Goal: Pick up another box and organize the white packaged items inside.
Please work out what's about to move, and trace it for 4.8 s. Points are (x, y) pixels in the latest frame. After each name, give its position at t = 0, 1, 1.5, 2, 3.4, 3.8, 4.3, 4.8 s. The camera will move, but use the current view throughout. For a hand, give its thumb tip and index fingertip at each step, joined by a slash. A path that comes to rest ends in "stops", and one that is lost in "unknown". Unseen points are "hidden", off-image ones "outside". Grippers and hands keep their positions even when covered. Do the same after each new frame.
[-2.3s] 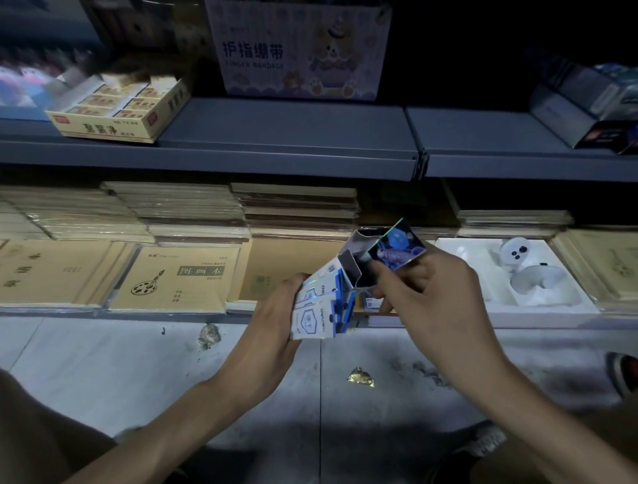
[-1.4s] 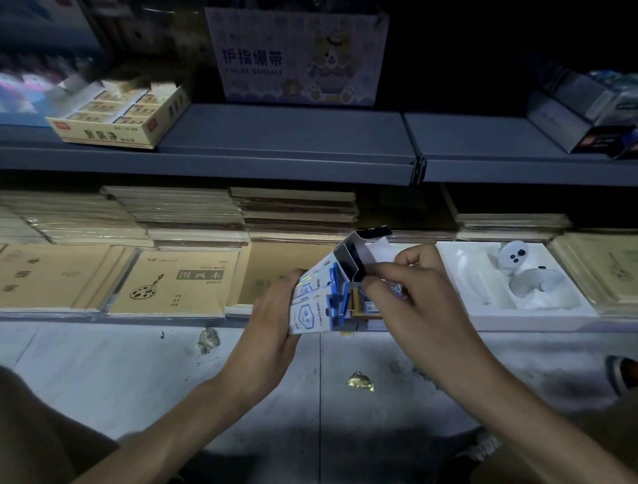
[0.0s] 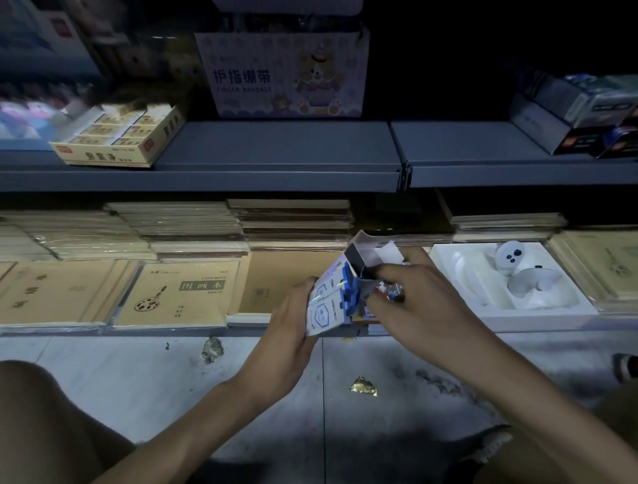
blue and silver pen refill box: (354, 273) (419, 251) (392, 254) (379, 278) (371, 234) (375, 231) (349, 278) (362, 263)
bunch of white and blue refill packets: (329, 301) (327, 215) (352, 240) (351, 265) (337, 278) (343, 271) (321, 270) (328, 275)
white and blue pen refill packet: hidden hidden hidden hidden (365, 262) (383, 252) (487, 212) (501, 227)
left hand: (325, 320)/(329, 284) (370, 230)/(355, 231) (392, 286)/(378, 239) (375, 298)/(366, 260) (351, 296)/(341, 282) (361, 299)/(346, 284) (348, 296)/(342, 269) (344, 294)/(336, 261)
right hand: (372, 295)/(355, 291) (410, 237)/(434, 202) (391, 254)/(410, 223) (376, 274)/(395, 252) (375, 265)/(380, 245) (399, 249)/(400, 277) (476, 207)/(487, 205) (485, 256)/(485, 244)

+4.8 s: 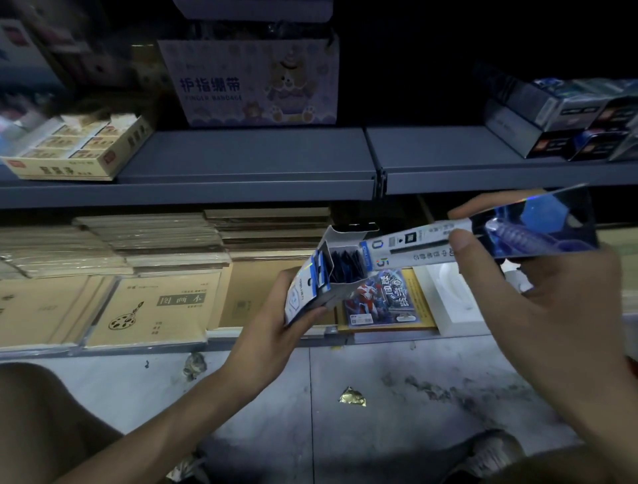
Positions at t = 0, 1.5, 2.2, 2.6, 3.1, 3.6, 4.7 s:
blue and silver pen refill box: (339, 273) (364, 255) (375, 261) (374, 266) (352, 290) (360, 252) (324, 257)
bunch of white and blue refill packets: (304, 287) (332, 285) (334, 293) (339, 287) (335, 288) (335, 284) (310, 267)
left hand: (321, 307)/(313, 273) (337, 300)/(328, 271) (338, 309)/(332, 275) (350, 307)/(341, 279) (343, 316)/(324, 298) (340, 311)/(321, 292) (328, 304)/(308, 293)
right hand: (454, 269)/(453, 256) (377, 265)/(366, 284) (376, 284)/(357, 290) (389, 288)/(373, 283) (364, 300)/(376, 308) (332, 290)/(348, 308) (341, 266)/(344, 267)

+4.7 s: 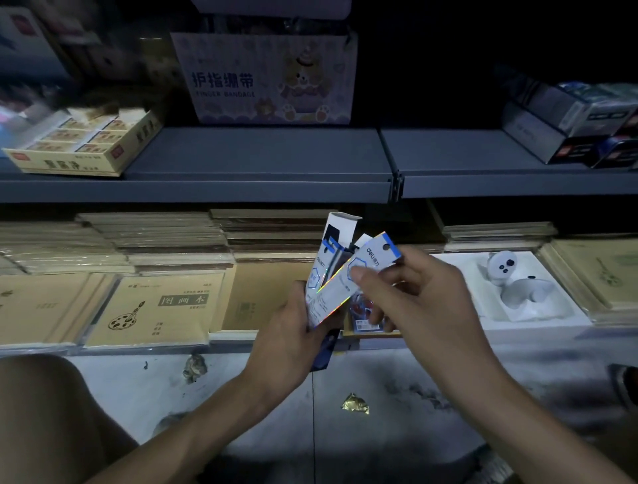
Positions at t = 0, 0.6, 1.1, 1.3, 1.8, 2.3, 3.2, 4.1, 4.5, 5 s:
blue and silver pen refill box: (335, 261) (329, 278) (315, 291) (316, 291) (344, 286) (358, 279) (379, 272) (378, 268) (378, 264) (386, 273)
bunch of white and blue refill packets: (321, 271) (310, 270) (291, 269) (290, 268) (320, 286) (328, 297) (350, 301) (349, 296) (346, 295) (351, 304)
white and blue pen refill packet: (351, 279) (395, 242) (417, 252) (423, 250) (481, 208) (478, 220) (424, 256) hidden hidden hidden
left hand: (339, 311)/(318, 298) (329, 300)/(311, 287) (319, 299)/(306, 284) (317, 300)/(306, 287) (331, 315)/(320, 287) (336, 316)/(323, 278) (346, 323)/(340, 284) (342, 321)/(335, 281) (341, 319)/(334, 278) (346, 324)/(338, 286)
right hand: (358, 273)/(361, 273) (411, 237)/(398, 247) (413, 253)/(415, 279) (417, 251)/(407, 259) (477, 215)/(481, 213) (470, 226)/(485, 233) (402, 267)/(413, 273) (394, 281)/(379, 297) (401, 277)/(385, 285) (393, 308)/(365, 296)

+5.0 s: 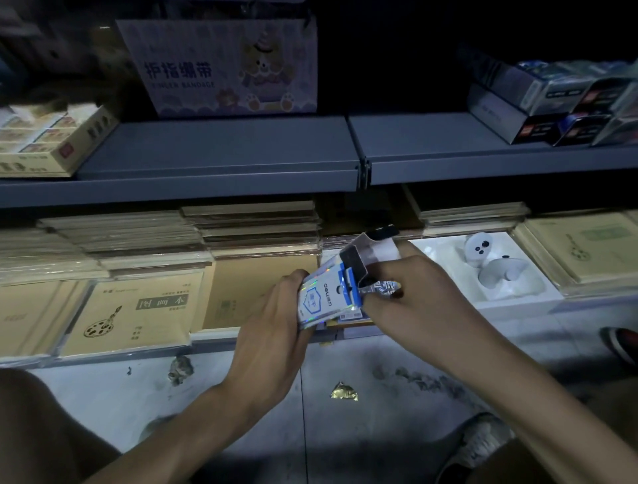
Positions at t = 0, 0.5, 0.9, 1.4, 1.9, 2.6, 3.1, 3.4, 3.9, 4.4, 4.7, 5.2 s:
blue and silver pen refill box: (359, 261) (354, 255) (359, 261) (366, 258) (332, 265) (334, 276) (335, 278) (334, 288) (334, 330) (346, 339) (339, 332) (316, 309)
bunch of white and blue refill packets: (325, 294) (320, 286) (326, 293) (335, 287) (311, 278) (319, 296) (317, 292) (317, 287) (314, 307) (322, 317) (320, 310) (292, 293)
white and blue pen refill packet: hidden hidden hidden hidden hidden hidden hidden hidden (328, 275) (335, 267) (346, 258) (461, 187)
left hand: (321, 315)/(311, 278) (320, 310)/(308, 267) (314, 315)/(313, 275) (322, 309)/(325, 273) (311, 302)/(304, 278) (309, 315)/(307, 268) (314, 312)/(314, 272) (318, 307)/(320, 276) (338, 324)/(343, 308) (347, 342)/(348, 324) (343, 326)/(341, 301) (313, 317)/(314, 296)
right hand: (363, 295)/(335, 286) (383, 274)/(357, 274) (361, 290)/(348, 294) (383, 287)/(357, 284) (373, 266)/(360, 250) (379, 288)/(360, 291) (355, 279)/(351, 281) (355, 260)/(358, 264) (332, 272)/(334, 274) (332, 269)/(335, 267) (331, 276)/(331, 274) (458, 183)/(446, 214)

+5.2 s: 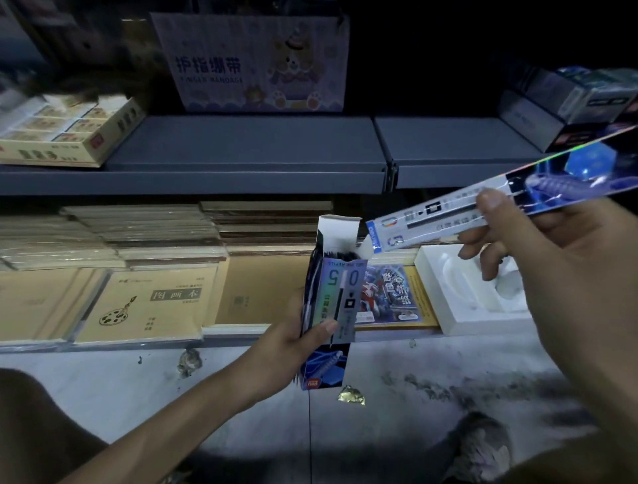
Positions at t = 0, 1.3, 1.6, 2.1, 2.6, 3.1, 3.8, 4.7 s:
blue and silver pen refill box: (334, 311) (366, 276) (358, 267) (363, 267) (368, 264) (369, 264) (381, 273) (403, 311)
bunch of white and blue refill packets: (310, 294) (335, 300) (331, 296) (335, 300) (338, 297) (341, 295) (351, 305) (366, 279)
white and blue pen refill packet: (500, 196) (418, 241) (416, 237) (401, 248) (401, 251) (385, 253) hidden hidden
left hand: (332, 320)/(332, 299) (341, 323)/(333, 286) (334, 319)/(328, 279) (333, 323)/(329, 283) (337, 317)/(336, 281) (336, 317)/(339, 282) (337, 319)/(339, 289) (384, 280)/(403, 286)
right hand: (497, 191)/(481, 223) (398, 251)/(414, 278) (416, 235)/(418, 239) (404, 249)/(404, 256) (400, 254)/(417, 283) (396, 260)/(382, 283) (403, 261)/(389, 277) (399, 267)/(406, 251)

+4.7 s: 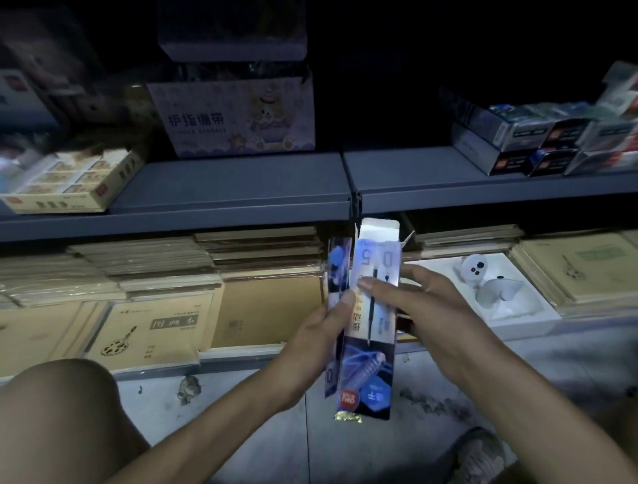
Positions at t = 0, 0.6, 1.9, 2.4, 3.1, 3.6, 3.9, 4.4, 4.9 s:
blue and silver pen refill box: (370, 321) (416, 287) (354, 275) (352, 299) (354, 309) (356, 316) (359, 330) (342, 303) (347, 274)
bunch of white and blue refill packets: (337, 294) (331, 263) (328, 246) (329, 280) (341, 289) (339, 290) (338, 314) (321, 280) (322, 282)
white and blue pen refill packet: hidden hidden hidden hidden (368, 264) (361, 257) (348, 270) (435, 205) (449, 221)
left hand: (351, 294)/(371, 299) (342, 254)/(351, 268) (352, 257)/(353, 242) (356, 312)/(348, 271) (354, 330)/(353, 284) (360, 326)/(356, 284) (362, 327)/(363, 308) (345, 310)/(338, 274) (329, 307)/(322, 264)
right hand: (361, 282)/(371, 268) (414, 254)/(422, 236) (350, 250)/(356, 228) (351, 271)/(363, 243) (398, 240)/(387, 243) (370, 257)/(385, 241) (343, 289)/(352, 245) (434, 205)/(438, 220) (453, 212)/(448, 253)

